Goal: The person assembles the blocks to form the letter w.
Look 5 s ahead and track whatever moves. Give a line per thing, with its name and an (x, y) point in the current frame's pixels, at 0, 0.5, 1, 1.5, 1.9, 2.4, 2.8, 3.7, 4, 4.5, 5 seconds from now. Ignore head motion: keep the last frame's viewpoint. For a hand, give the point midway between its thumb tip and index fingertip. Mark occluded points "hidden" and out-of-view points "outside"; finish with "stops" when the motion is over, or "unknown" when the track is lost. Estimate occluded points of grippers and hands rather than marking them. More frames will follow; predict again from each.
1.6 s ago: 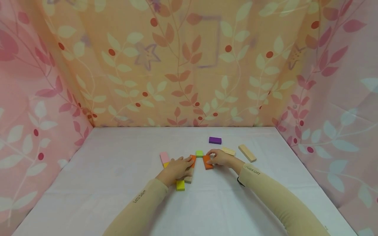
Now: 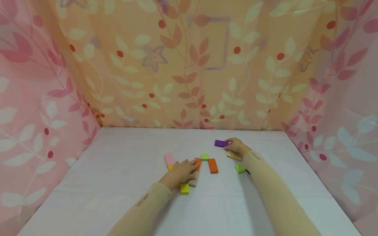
purple rectangular block: (221, 144) (226, 143) (232, 147) (231, 157) (226, 174) (221, 183) (218, 182) stops
right hand: (224, 145) (228, 143) (236, 144) (233, 153) (226, 169) (220, 180) (218, 183) (216, 181) (218, 179) (237, 165) (240, 172)

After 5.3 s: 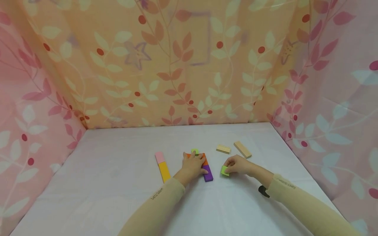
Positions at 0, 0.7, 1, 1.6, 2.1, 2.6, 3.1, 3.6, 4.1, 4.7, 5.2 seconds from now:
green square block: (225, 171) (218, 182) stops
short striped wooden block: (223, 149) (223, 149) (223, 149) (223, 149) (223, 149) (223, 149) (225, 150) (230, 153) (229, 163) (224, 161) (218, 157)
right hand: (224, 172) (216, 182) (216, 182) (220, 167) (229, 149) (228, 151) (230, 152) (233, 149) (229, 157) (226, 157) (221, 154)

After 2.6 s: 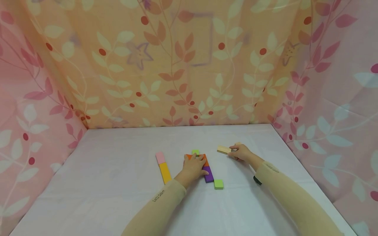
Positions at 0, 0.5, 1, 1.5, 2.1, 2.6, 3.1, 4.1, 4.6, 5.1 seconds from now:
short striped wooden block: (224, 149) (226, 151) (231, 154) (230, 164) (224, 162) (219, 158) stops
right hand: (229, 152) (230, 153) (234, 150) (230, 158) (227, 158) (222, 155) (239, 146) (246, 155) (246, 153) (243, 151)

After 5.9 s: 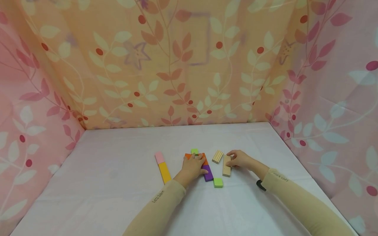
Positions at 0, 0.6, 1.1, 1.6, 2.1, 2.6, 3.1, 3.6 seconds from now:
short striped wooden block: (217, 156) (217, 156) (217, 156) (217, 156) (219, 155) (226, 146) (226, 150) (226, 153)
right hand: (226, 161) (224, 165) (224, 164) (222, 152) (222, 153) (228, 143) (225, 147) (225, 152)

